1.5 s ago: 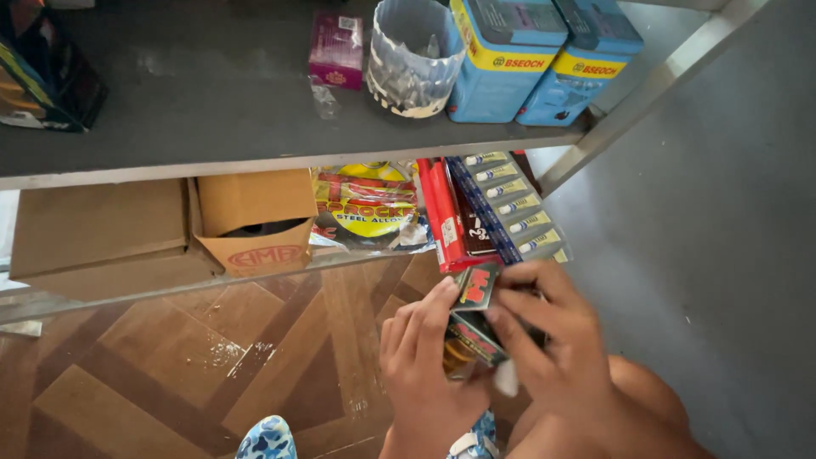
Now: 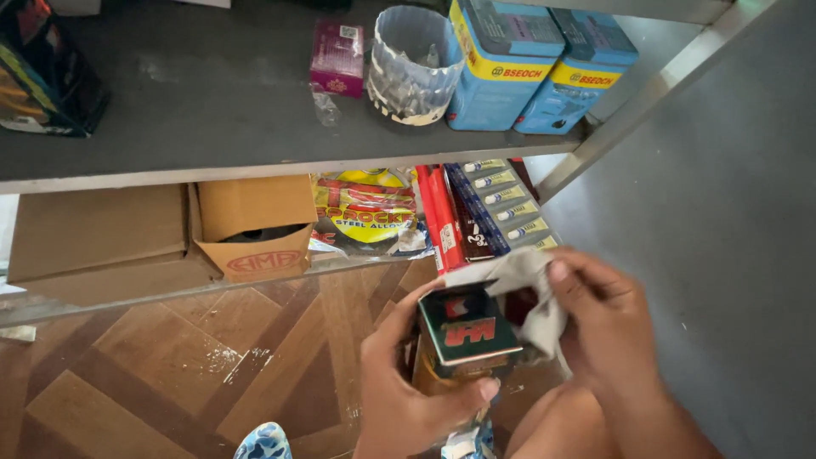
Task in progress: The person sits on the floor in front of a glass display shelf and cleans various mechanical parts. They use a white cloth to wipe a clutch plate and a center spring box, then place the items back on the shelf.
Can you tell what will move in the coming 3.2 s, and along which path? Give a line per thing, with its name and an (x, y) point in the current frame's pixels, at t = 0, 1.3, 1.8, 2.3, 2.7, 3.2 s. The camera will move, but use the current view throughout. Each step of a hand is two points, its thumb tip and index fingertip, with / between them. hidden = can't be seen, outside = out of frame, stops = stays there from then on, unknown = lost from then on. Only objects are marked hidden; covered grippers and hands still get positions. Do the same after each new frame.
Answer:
dark green spring box: (462, 342) (432, 347) (412, 351) (343, 309) (359, 339) (241, 142)
white cloth: (529, 296) (524, 298) (420, 294) (380, 307) (410, 331) (494, 350)
left hand: (488, 389)/(452, 288) (448, 400)/(427, 295) (375, 329)/(388, 289) (298, 305)/(338, 288) (308, 324)/(347, 305) (301, 141)/(183, 93)
right hand: (558, 274)/(547, 260) (568, 324)/(549, 318) (426, 411)/(410, 330) (424, 370)/(399, 337) (426, 390)/(412, 348) (504, 329)/(471, 322)

